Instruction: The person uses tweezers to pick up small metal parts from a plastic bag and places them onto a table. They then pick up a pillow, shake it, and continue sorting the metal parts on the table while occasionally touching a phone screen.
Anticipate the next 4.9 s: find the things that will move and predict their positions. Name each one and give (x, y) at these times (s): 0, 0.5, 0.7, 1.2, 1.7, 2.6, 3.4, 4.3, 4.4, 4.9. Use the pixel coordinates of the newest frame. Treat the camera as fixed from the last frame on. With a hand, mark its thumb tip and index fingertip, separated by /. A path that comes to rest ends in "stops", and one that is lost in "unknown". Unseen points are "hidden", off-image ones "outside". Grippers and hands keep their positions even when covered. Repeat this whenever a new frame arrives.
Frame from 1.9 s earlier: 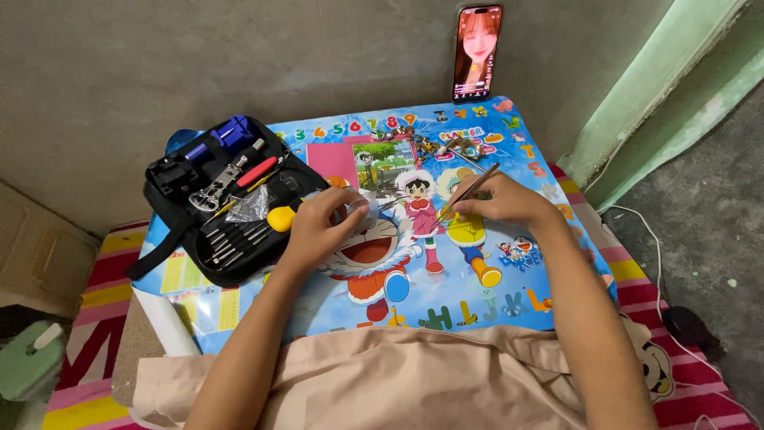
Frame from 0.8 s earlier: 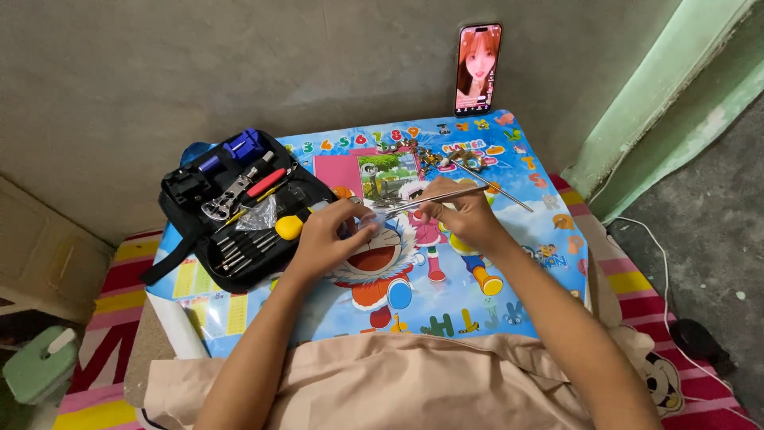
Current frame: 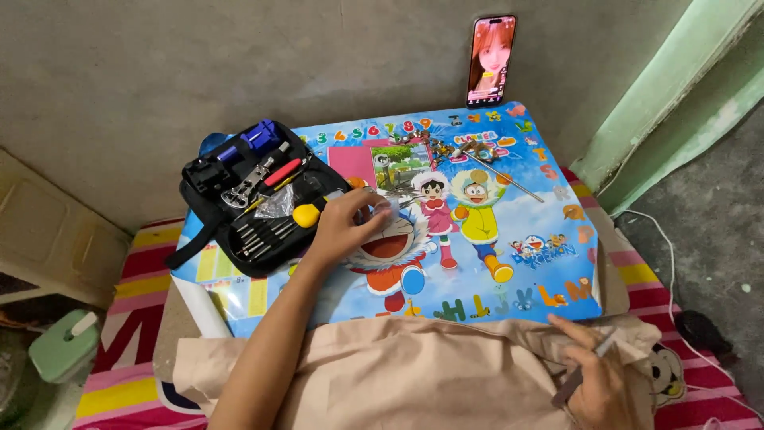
metal tweezers: (584, 371) (539, 367) (525, 355) (535, 382) (498, 329) (452, 263) (461, 189) (451, 190) (452, 188) (465, 184)
small clear plastic bag of metal parts: (382, 211) (374, 200) (375, 198) (375, 205) (378, 200) (384, 207) (385, 213) stops
beige pillow: (424, 380) (424, 386) (420, 385) (418, 378) (430, 372) (447, 362) (450, 333) stops
left hand: (387, 211)/(387, 209) (377, 200)/(380, 198) (377, 198)/(379, 198) (378, 202)/(380, 203) (384, 201)/(382, 197) (389, 207)/(386, 201) (390, 211)/(388, 207) stops
right hand: (570, 356)/(567, 351) (500, 366)/(513, 364) (507, 346)/(501, 340) (519, 338)/(539, 368) unknown

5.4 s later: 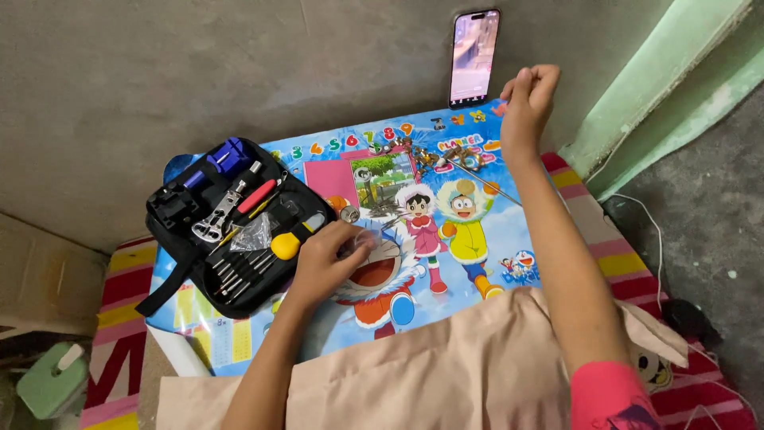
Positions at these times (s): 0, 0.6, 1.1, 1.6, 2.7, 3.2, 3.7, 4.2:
metal tweezers: hidden hidden hidden hidden hidden (448, 200) (430, 203) (428, 192)
right hand: (528, 72)/(524, 83) (508, 73)/(502, 62) (495, 104)/(477, 91) (518, 80)/(511, 34) (412, 207)/(401, 194) (437, 210)/(437, 198) (419, 216)/(416, 210) (418, 214)/(411, 209)

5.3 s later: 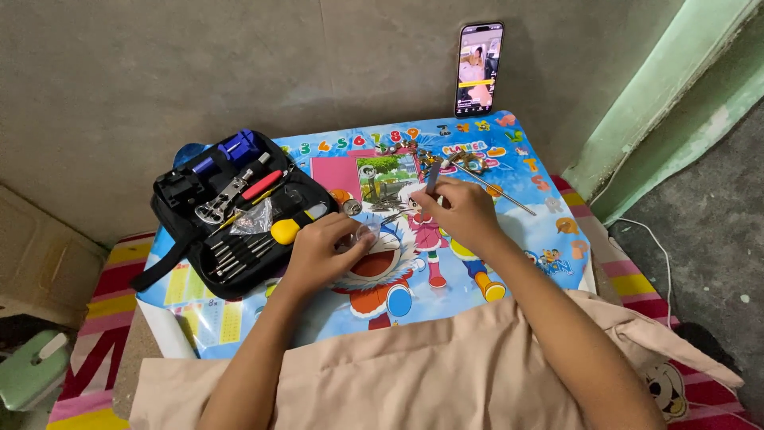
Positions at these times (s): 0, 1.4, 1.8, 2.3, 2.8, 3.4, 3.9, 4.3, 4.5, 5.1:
metal tweezers: (431, 183) (409, 210) (417, 208) (433, 205) (422, 213) (421, 218) (420, 202) stops
right hand: (415, 195)/(422, 203) (398, 217)/(412, 229) (405, 209)/(416, 222) (407, 214)/(414, 235) (397, 223)/(405, 239) (391, 222)/(398, 237) (410, 206)/(422, 227) (402, 207)/(412, 219) (404, 211)/(414, 223) (410, 208)/(412, 220)

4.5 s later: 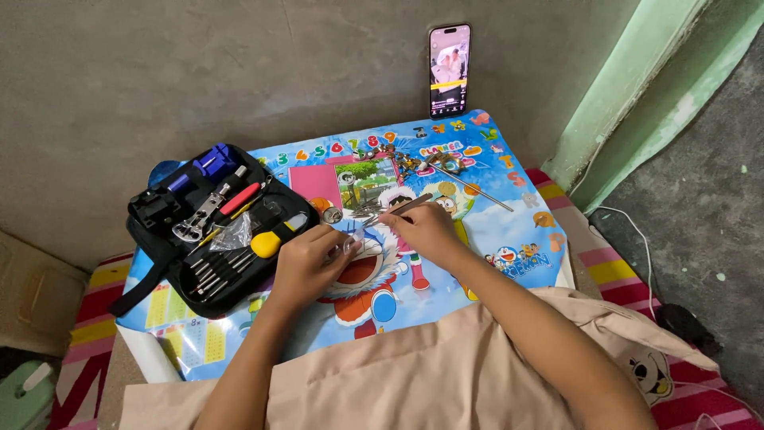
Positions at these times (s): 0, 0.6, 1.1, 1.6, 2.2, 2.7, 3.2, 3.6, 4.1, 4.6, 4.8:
metal tweezers: (399, 209) (397, 210) (419, 201) (408, 208) (397, 227) (405, 253) (403, 264) (409, 221) (416, 197) (435, 180) (417, 190)
left hand: (352, 245)/(350, 246) (350, 246)/(349, 247) (354, 244)/(352, 244) (358, 246)/(354, 244) (356, 244)/(354, 242) (357, 244)/(353, 241) (356, 245)/(354, 240) (358, 245)/(356, 243) (359, 248)/(358, 244) (353, 241)/(342, 225) (350, 239)/(336, 220)
right hand: (384, 216)/(396, 227) (390, 212)/(394, 224) (401, 199)/(398, 224) (391, 218)/(402, 242) (391, 254)/(413, 268) (402, 283)/(411, 283) (401, 294)/(412, 292) (383, 255)/(404, 271) (382, 206)/(403, 233) (411, 183)/(424, 213) (407, 193)/(421, 211)

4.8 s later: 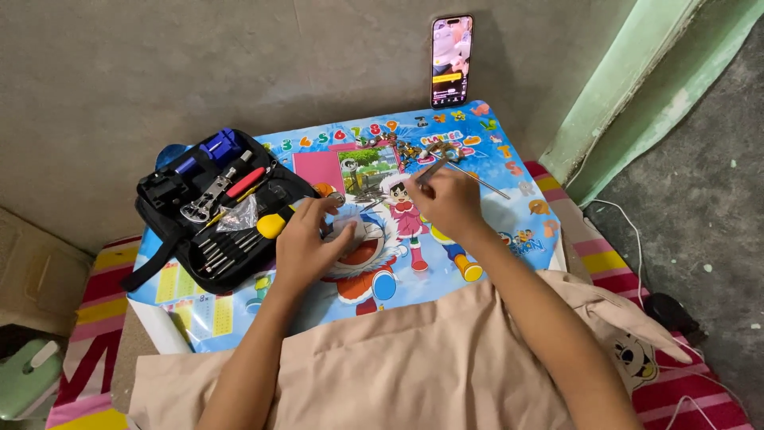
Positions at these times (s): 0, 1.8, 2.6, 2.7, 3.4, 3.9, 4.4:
metal tweezers: (419, 178) (414, 214) stops
beige pillow: (412, 368) (395, 388) outside outside (370, 381) (383, 377) (383, 377)
left hand: (353, 224)/(339, 206) outside outside outside (92, 384)/(86, 423) (146, 282)/(112, 304) (327, 211)/(307, 231)
right hand: (409, 181)/(422, 199) (612, 338)/(608, 376) (641, 308)/(653, 293) (667, 277)/(681, 282) (575, 237)/(583, 262) (552, 154)/(563, 165) (424, 165)/(423, 169)

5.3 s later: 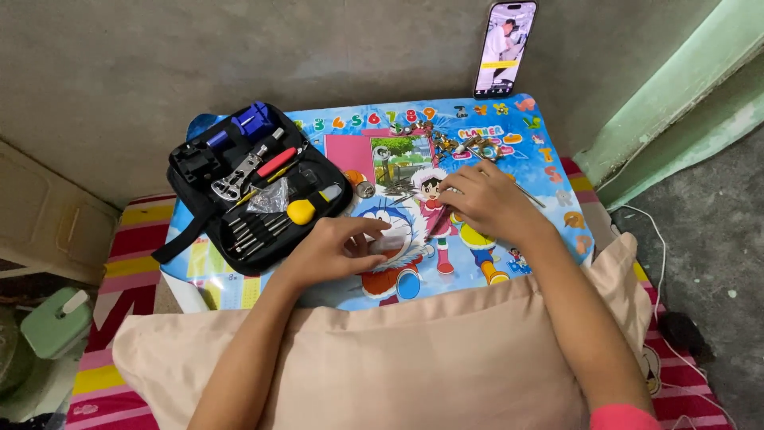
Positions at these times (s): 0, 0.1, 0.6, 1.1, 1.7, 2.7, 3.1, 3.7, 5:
metal tweezers: (442, 219) (442, 217) (462, 199) (416, 269) (429, 291) (457, 200) (440, 205) (435, 215) (470, 208)
small clear plastic bag of metal parts: (388, 242) (387, 242) (386, 243) (397, 249) (389, 268) (390, 243) (372, 239) (369, 232) (377, 244)
left hand: (381, 259)/(389, 228) (379, 260)/(390, 232) (379, 247)/(384, 236) (387, 256)/(388, 242) (404, 282)/(404, 249) (393, 253)/(390, 232) (383, 243)/(378, 224) (378, 239)/(373, 222) (387, 252)/(386, 233)
right hand: (446, 205)/(440, 202) (449, 203)/(440, 200) (455, 203)/(453, 202) (409, 246)/(427, 252) (408, 265)/(422, 264) (446, 207)/(429, 211) (427, 210)/(419, 212) (421, 224)/(430, 227) (442, 212)/(437, 188)

